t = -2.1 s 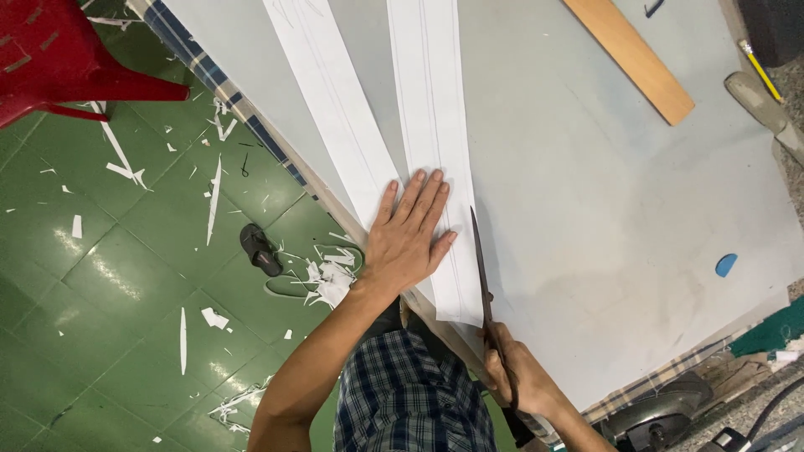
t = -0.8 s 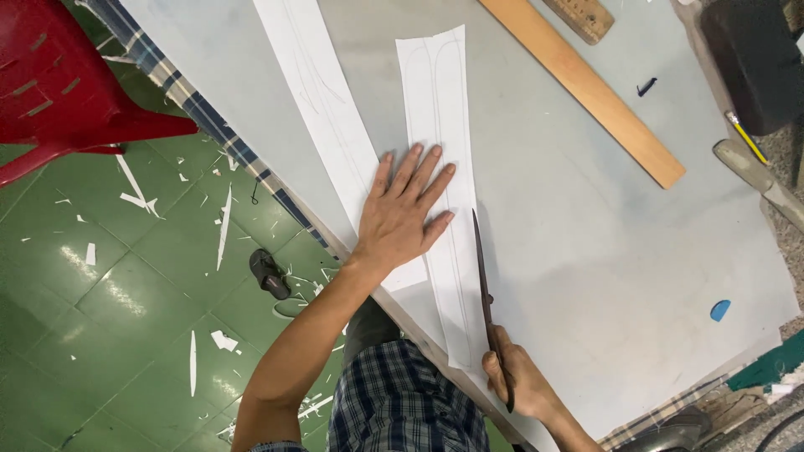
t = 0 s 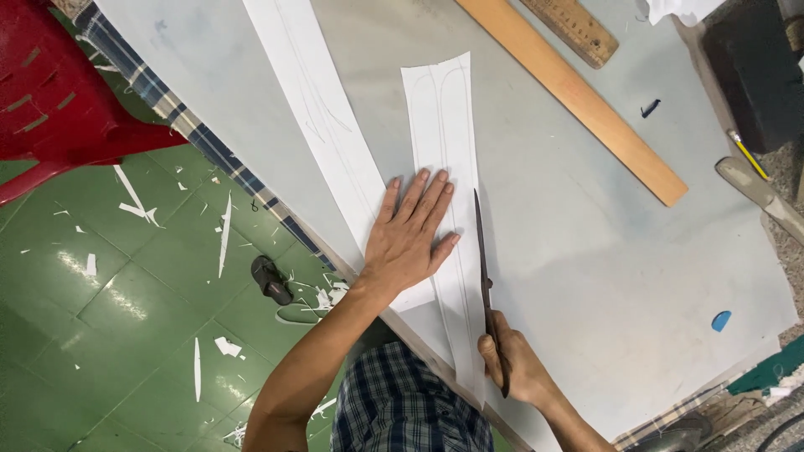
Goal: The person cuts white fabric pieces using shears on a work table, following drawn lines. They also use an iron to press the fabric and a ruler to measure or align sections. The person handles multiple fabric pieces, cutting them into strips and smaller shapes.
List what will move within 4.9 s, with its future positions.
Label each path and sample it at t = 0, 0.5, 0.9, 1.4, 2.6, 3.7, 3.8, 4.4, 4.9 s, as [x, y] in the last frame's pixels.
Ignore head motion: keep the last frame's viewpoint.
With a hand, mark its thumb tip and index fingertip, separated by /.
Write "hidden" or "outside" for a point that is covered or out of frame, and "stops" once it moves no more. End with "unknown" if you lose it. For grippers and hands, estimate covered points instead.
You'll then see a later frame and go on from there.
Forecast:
large dark tailor's shears: [486, 293] [482, 264] [483, 265] [480, 262] [478, 221] [479, 182] [479, 182] [480, 180] [537, 229]
white fabric strip with drawn lines: [454, 226] [455, 236] [456, 225] [453, 212] [449, 197] [444, 188] [444, 189] [442, 190] [438, 177]
left hand: [460, 233]/[453, 182] [458, 235]/[448, 183] [461, 161]/[458, 107] [458, 139]/[461, 83] [454, 134]/[454, 77] [452, 130]/[449, 73] [451, 132]/[450, 73] [451, 132]/[449, 73] [447, 106]/[424, 25]
right hand: [481, 336]/[475, 335] [480, 313]/[465, 300] [483, 308]/[477, 318] [479, 304]/[477, 316] [467, 258]/[474, 279] [472, 219]/[474, 240] [472, 219]/[474, 240] [476, 219]/[478, 242] [517, 274]/[509, 270]

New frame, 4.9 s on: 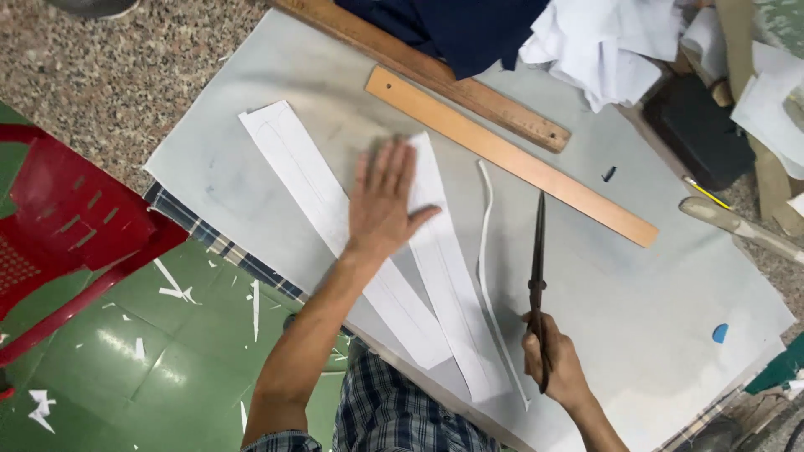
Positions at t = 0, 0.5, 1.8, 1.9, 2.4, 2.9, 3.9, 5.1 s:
large dark tailor's shears: [536, 289] [592, 370] outside outside [525, 451] outside [534, 445] [525, 436]
white fabric strip with drawn lines: [445, 266] [447, 279] [460, 294] [460, 296] [466, 303] stops
left hand: [442, 205]/[413, 146] [442, 224]/[430, 220] [498, 411]/[500, 410] [498, 412]/[502, 411] [500, 415]/[505, 427] [498, 413]/[504, 414] [498, 413]/[503, 410] [484, 375]/[468, 342]
right hand: [526, 334]/[520, 325] [575, 412]/[561, 393] outside outside outside outside outside outside

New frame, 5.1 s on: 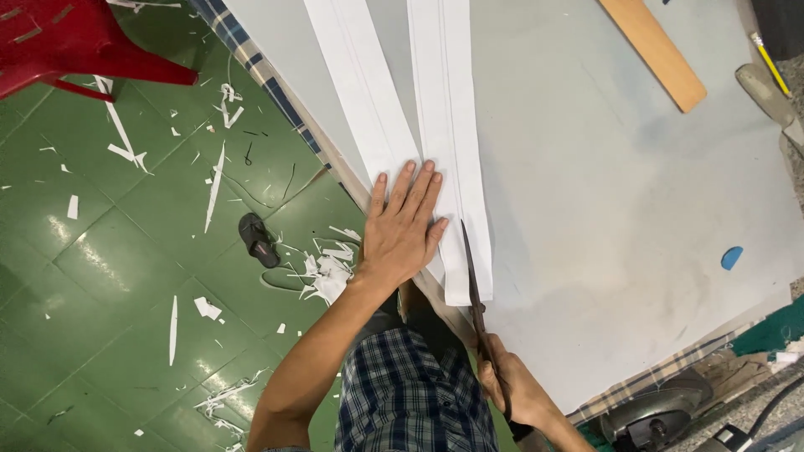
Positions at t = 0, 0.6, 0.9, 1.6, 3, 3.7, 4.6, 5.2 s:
large dark tailor's shears: [477, 314] [478, 306] [471, 276] [464, 244] [455, 198] [453, 175] [446, 143] [450, 136]
white fabric strip with drawn lines: [447, 128] [449, 119] [449, 115] [444, 119] [439, 122] [437, 96] [425, 77] [423, 66]
left hand: [448, 218]/[440, 171] [446, 216]/[437, 170] [443, 215]/[436, 171] [435, 164]/[423, 115] [431, 127]/[425, 75] [423, 24]/outside [422, 4]/outside outside
right hand: [480, 364]/[472, 364] [481, 352]/[475, 356] [466, 324]/[457, 312] [457, 291]/[448, 287] [445, 238]/[447, 254] [444, 216]/[444, 236] [437, 178]/[436, 205] [448, 168]/[433, 194]

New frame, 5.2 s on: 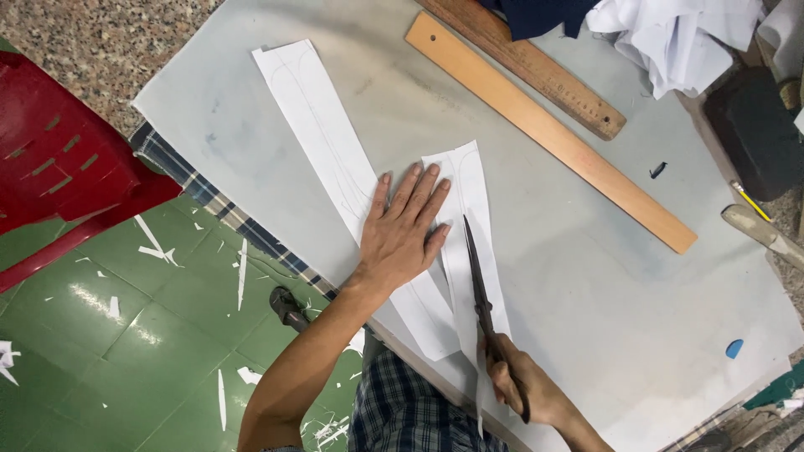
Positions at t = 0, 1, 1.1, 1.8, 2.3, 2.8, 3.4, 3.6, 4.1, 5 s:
large dark tailor's shears: [484, 313] [478, 298] [477, 292] [470, 253] [478, 253] [541, 330] [554, 388] [546, 379] [515, 344] [512, 341]
white fabric strip with drawn lines: [461, 289] [456, 287] [456, 286] [450, 277] stops
left hand: [449, 223]/[449, 179] [449, 221]/[443, 172] [447, 213]/[437, 161] [448, 213]/[437, 159] [449, 214]/[437, 159] [457, 226]/[436, 161] [501, 283]/[497, 237] [493, 270]/[491, 229] stops
right hand: [491, 359]/[477, 362] [481, 349]/[471, 346] [482, 344]/[470, 337] [469, 301]/[466, 302] [478, 300]/[480, 308] [550, 384]/[528, 364] [579, 439]/[552, 418] [582, 432]/[540, 412] [526, 394]/[505, 380] [514, 386]/[506, 384]

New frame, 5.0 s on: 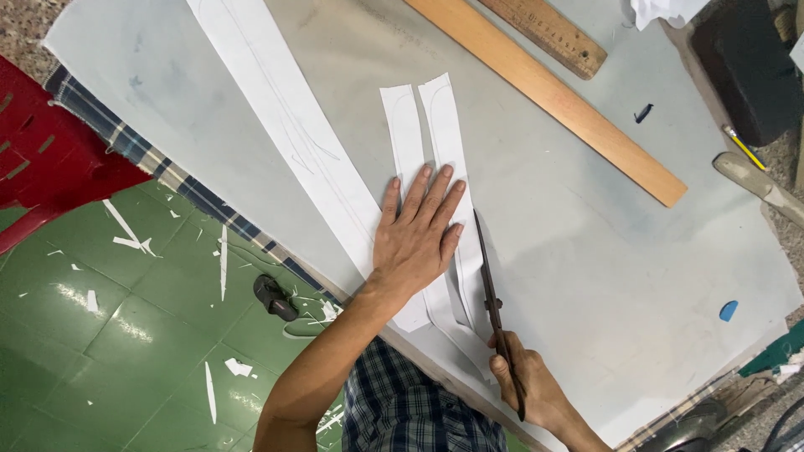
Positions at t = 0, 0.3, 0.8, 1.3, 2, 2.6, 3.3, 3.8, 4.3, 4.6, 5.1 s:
large dark tailor's shears: [492, 308] [494, 306] [493, 300] [602, 340] [552, 328] [560, 332] [553, 426] [521, 416] [524, 440] [515, 431] [514, 429]
white fabric strip with drawn lines: [425, 245] [425, 244] [424, 244] [381, 151] [495, 283] [400, 219] [417, 222] [437, 252] [450, 285] [452, 289] [452, 291]
narrow white fabric strip with drawn lines: [466, 229] [467, 228] [466, 228] [423, 135] [470, 210] stops
left hand: [462, 224]/[463, 180] [462, 224]/[462, 179] [462, 222]/[462, 179] [469, 281]/[511, 231] [568, 288]/[569, 297] [485, 205]/[475, 137] [500, 395]/[476, 343] [477, 389]/[483, 376] [484, 384]/[490, 384] [485, 387]/[490, 383] [485, 385]/[492, 390]
right hand: [494, 354]/[487, 354] [496, 356]/[488, 349] [493, 348]/[488, 342] [577, 386]/[568, 367] [484, 371]/[522, 354] [515, 366]/[528, 356] outside/[545, 437] outside/[516, 445] outside/[521, 435] outside outside/[502, 447]

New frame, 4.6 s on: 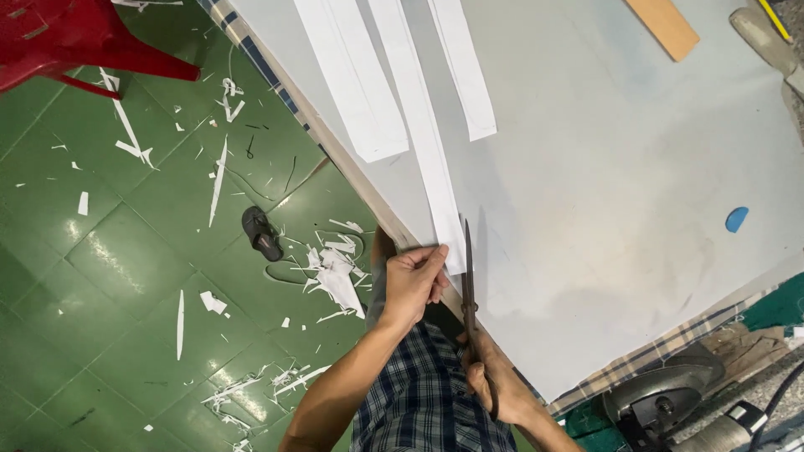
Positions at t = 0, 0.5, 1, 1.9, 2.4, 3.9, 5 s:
large dark tailor's shears: [470, 310] [470, 310] [472, 309] [479, 311] [472, 284] [475, 294] [468, 264]
white fabric strip with drawn lines: [422, 123] [421, 123] [423, 125] [423, 126] [417, 120] [418, 115] [415, 107]
left hand: [444, 249]/[451, 253] [444, 247]/[451, 258] [443, 248]/[451, 255] [444, 248]/[450, 255] [446, 253]/[451, 266] [439, 191]/[431, 144] [429, 164]/[421, 117]
right hand: [472, 362]/[454, 342] [476, 356]/[455, 337] [471, 360]/[455, 336] [478, 358]/[472, 354] [475, 336]/[462, 327] [472, 341]/[466, 334] [460, 310]/[469, 317]

